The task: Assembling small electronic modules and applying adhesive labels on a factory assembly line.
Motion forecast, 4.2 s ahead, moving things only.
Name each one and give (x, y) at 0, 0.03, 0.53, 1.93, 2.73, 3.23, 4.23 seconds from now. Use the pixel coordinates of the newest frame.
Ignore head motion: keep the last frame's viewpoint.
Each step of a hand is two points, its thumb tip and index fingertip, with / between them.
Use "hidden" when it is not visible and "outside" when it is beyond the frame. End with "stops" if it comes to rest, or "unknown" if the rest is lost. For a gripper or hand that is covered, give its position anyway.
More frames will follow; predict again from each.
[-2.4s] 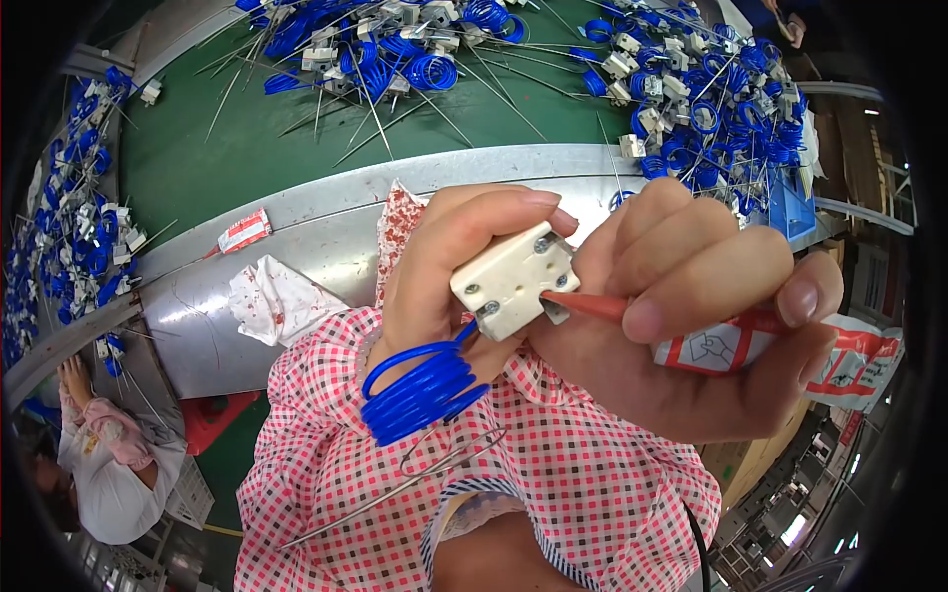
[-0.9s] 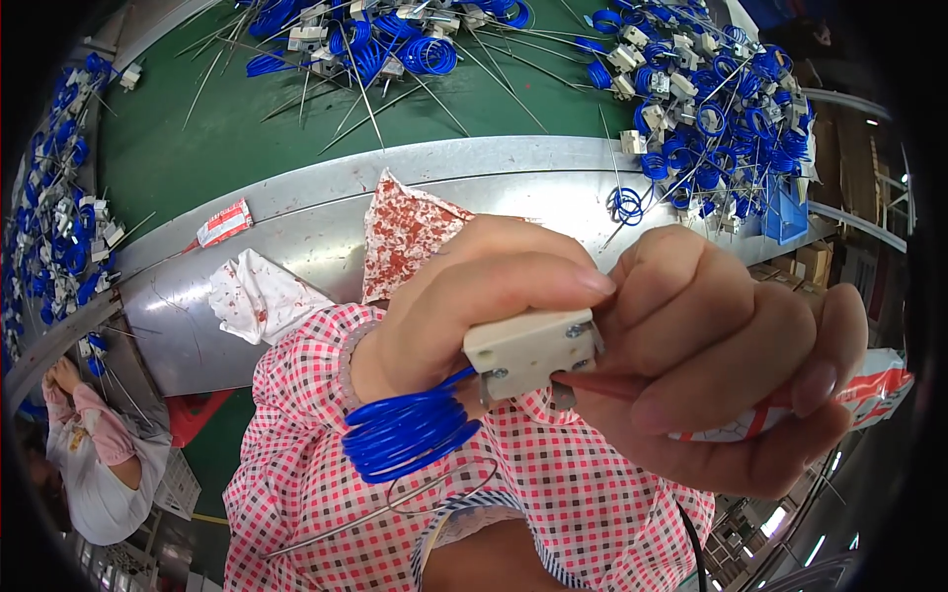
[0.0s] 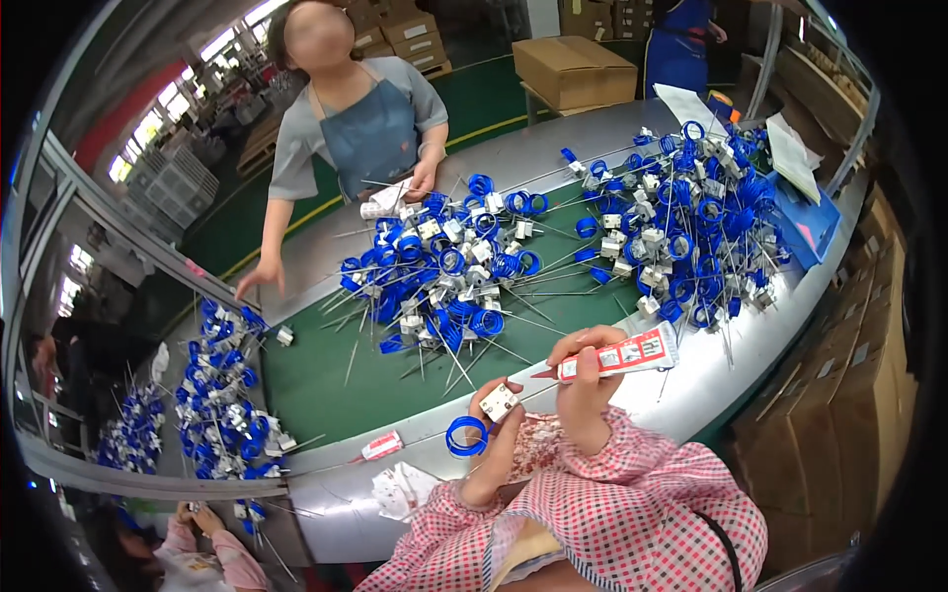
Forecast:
red and white glue tube: (615, 357) (608, 359) (594, 402) (566, 475) (593, 412) (598, 416) (612, 481)
white thermostat with blue coil: (499, 401) (493, 402) (481, 432) (492, 431) stops
left hand: (518, 411)/(498, 380) (512, 413)/(493, 384) (496, 441)/(482, 420) (504, 438)/(491, 418) unknown
right hand: (582, 349)/(582, 340) (578, 353)/(579, 345) (570, 398)/(572, 396) (559, 462)/(544, 452) (573, 409)/(572, 413) (581, 413)/(579, 412) (610, 481)/(595, 461)

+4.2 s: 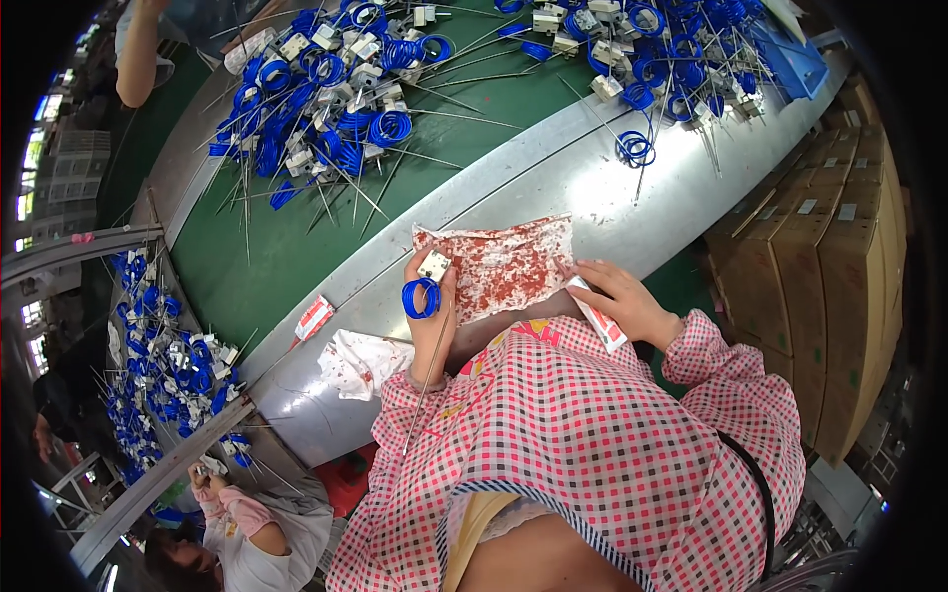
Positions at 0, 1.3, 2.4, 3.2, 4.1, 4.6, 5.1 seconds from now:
red and white glue tube: (597, 315) hidden (610, 251) (595, 229) (616, 204) (600, 190) (592, 181)
white thermostat with blue coil: (434, 266) outside hidden hidden hidden hidden hidden
left hand: (450, 271)/(429, 249) outside (232, 225)/(235, 212) (220, 198)/(202, 180) (388, 48)/(385, 29) (337, 56)/(326, 40) (352, 112)/(357, 83)
right hand: (593, 314)/(573, 291) (551, 197)/(552, 182) (585, 243)/(584, 235) (569, 223)/(571, 217) (587, 197)/(586, 195) (568, 185)/(570, 183) (559, 180)/(564, 178)

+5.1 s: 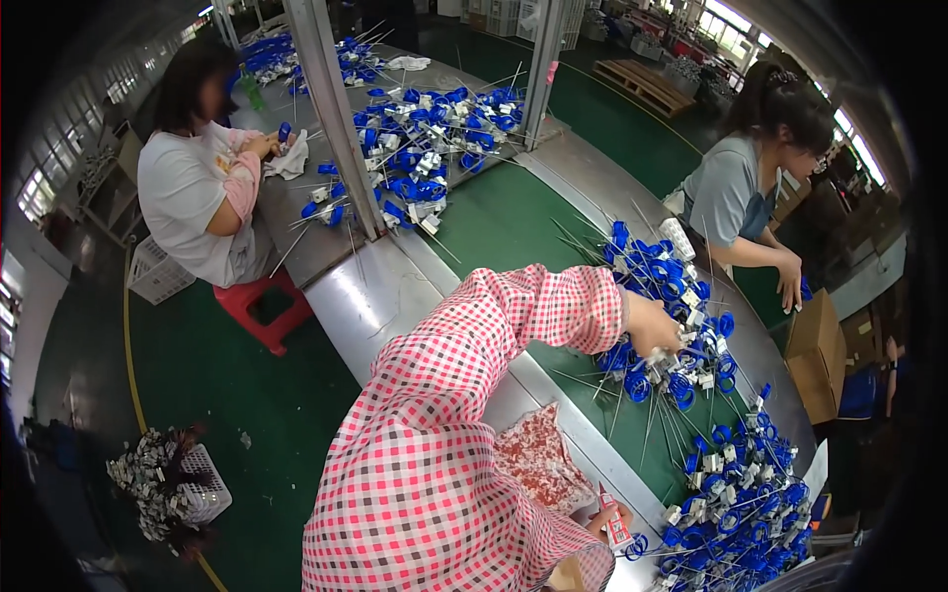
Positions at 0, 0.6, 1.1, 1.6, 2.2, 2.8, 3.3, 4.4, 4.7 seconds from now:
red and white glue tube: (615, 524) (618, 522) (613, 529) (597, 530) (617, 530) (720, 529) (694, 542) (688, 520) (688, 527)
white thermostat with blue coil: hidden hidden (643, 311) (557, 419) (532, 427) (603, 482) (601, 494) (612, 498) (615, 494)
left hand: (651, 356)/(667, 354) (615, 340)/(635, 328) (631, 310)/(650, 303) (548, 389)/(562, 383) (523, 421)/(547, 434) (587, 491)/(627, 488) (595, 526)/(621, 512) (605, 520)/(636, 504) (603, 514)/(637, 503)
right hand: (612, 503)/(610, 505) (614, 504)/(612, 507) (611, 508)/(610, 508) (596, 506)/(597, 507) (630, 532)/(624, 520) (736, 528)/(722, 514) (708, 562)/(716, 527) (715, 540)/(695, 511) (713, 547)/(697, 515)

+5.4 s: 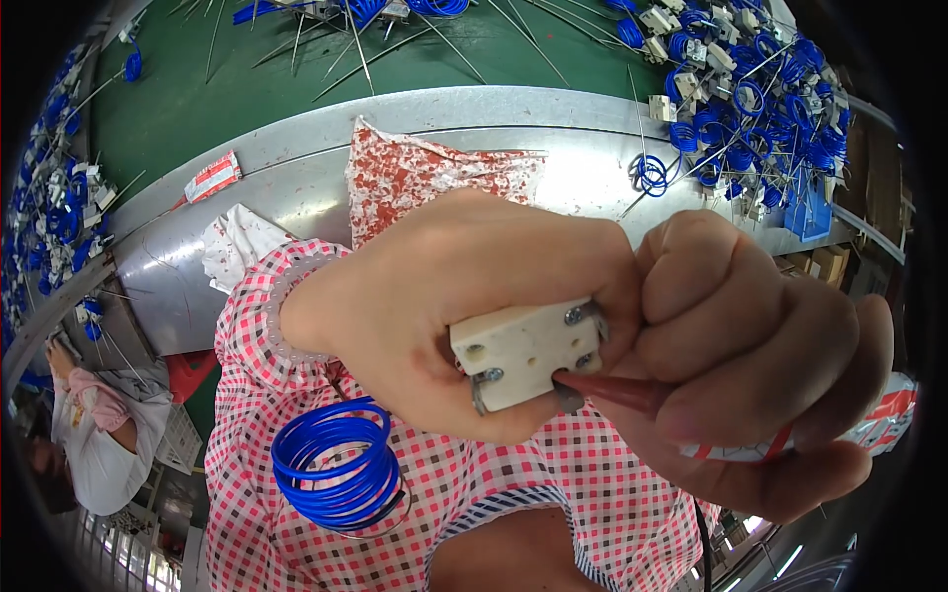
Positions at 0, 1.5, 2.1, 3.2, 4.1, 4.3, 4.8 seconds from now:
red and white glue tube: (778, 432) (816, 340) (763, 343) (771, 298) (768, 291) (771, 292) (774, 282)
white thermostat with blue coil: (526, 352) (577, 249) outside hidden hidden hidden hidden
left hand: (537, 399)/(593, 350) (605, 322)/(639, 275) outside outside outside outside unknown
right hand: (803, 485)/(785, 425) (827, 363)/(811, 316) (779, 339)/(773, 324) (780, 273)/(761, 267) (782, 275)/(766, 263) (784, 274)/(768, 261) (786, 262)/(774, 246)

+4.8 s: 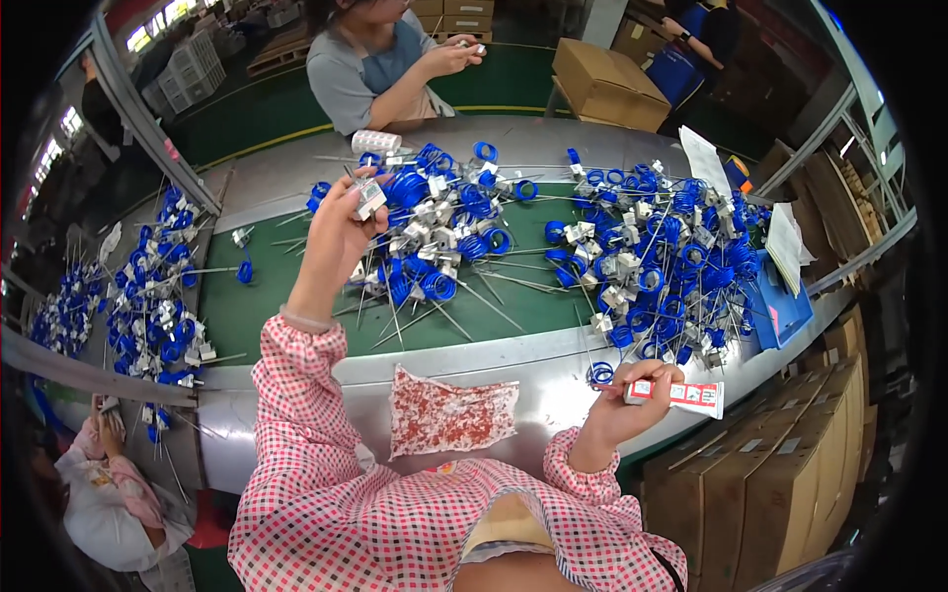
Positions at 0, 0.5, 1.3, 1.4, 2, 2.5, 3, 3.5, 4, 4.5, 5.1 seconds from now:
red and white glue tube: (671, 394) (683, 403) (658, 391) (647, 389) (647, 380) (702, 398) (582, 437) (584, 448) (578, 448) (627, 427) (476, 455)
white thermostat with blue coil: (367, 197) (372, 276) (384, 298) (376, 296) (361, 301) (364, 334) (443, 392) (458, 399) (460, 395) (411, 386) (418, 406)
left hand: (368, 195)/(375, 172) (356, 253)/(373, 231) (380, 302)/(401, 268) (374, 301)/(394, 268) (360, 319)/(375, 273) (335, 333)/(375, 321) (400, 396)/(466, 364) (408, 402)/(487, 374) (419, 412)/(468, 353) (391, 399)/(392, 348) (428, 417)/(425, 394)
right hand: (671, 375)/(662, 371) (686, 377)/(670, 382) (654, 369)/(641, 378) (641, 367)/(630, 376) (642, 358)/(631, 368) (700, 364)/(679, 369) (603, 431)/(580, 399) (615, 458)/(584, 415) (615, 466)/(579, 414) (659, 430)/(625, 401) (461, 439)/(463, 422)

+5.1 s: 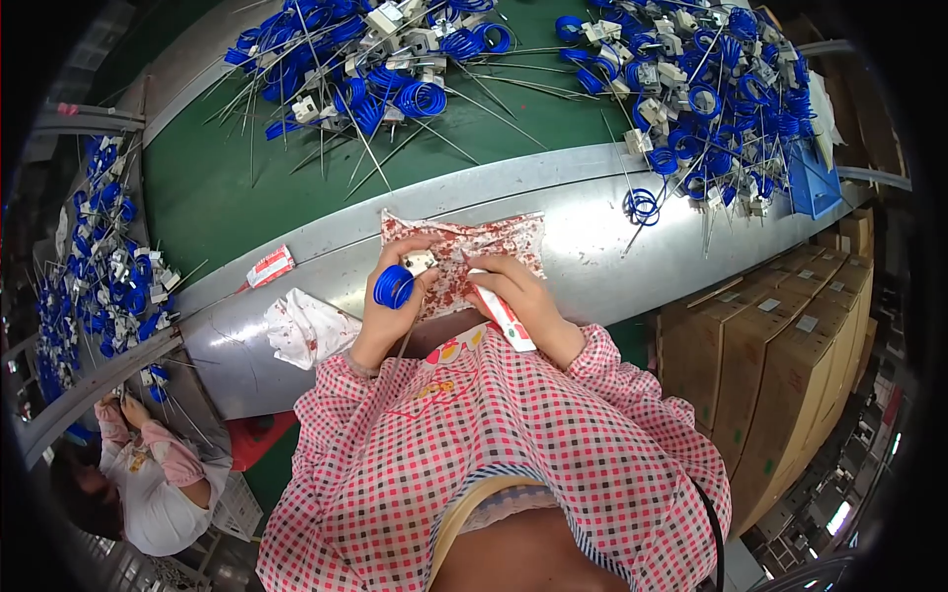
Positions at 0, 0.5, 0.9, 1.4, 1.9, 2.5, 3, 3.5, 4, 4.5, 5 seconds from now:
red and white glue tube: (501, 315) (536, 274) (609, 233) (725, 357) (727, 337) (652, 278) (478, 302) (494, 260) (500, 249) (501, 245) (523, 253)
white thermostat with blue coil: (419, 262) (416, 256) (439, 250) (525, 295) (535, 298) (401, 243) (393, 265) (402, 248) (403, 236) (395, 236) (396, 244)
red-stained cloth: (467, 259) (467, 259) (467, 259) (467, 259) (467, 259) (467, 259) (467, 259) (443, 227) (447, 245) (445, 249) (454, 259)
left hand: (435, 273)/(427, 245) (432, 267)/(423, 239) (465, 264)/(447, 219) (566, 315)/(552, 232) (578, 315)/(565, 236) (427, 243)/(407, 215) (411, 269)/(395, 248) (421, 242)/(410, 216) (427, 237)/(407, 211) (422, 238)/(403, 208) (432, 249)/(408, 211)
right hand: (480, 296)/(480, 275) (502, 273)/(505, 261) (586, 216)/(579, 203) (767, 363)/(742, 307) (765, 325)/(736, 302) (625, 250)/(618, 218) (457, 288)/(460, 265) (461, 252)/(465, 235) (472, 242)/(473, 231) (475, 242)/(473, 230) (499, 249)/(493, 239)

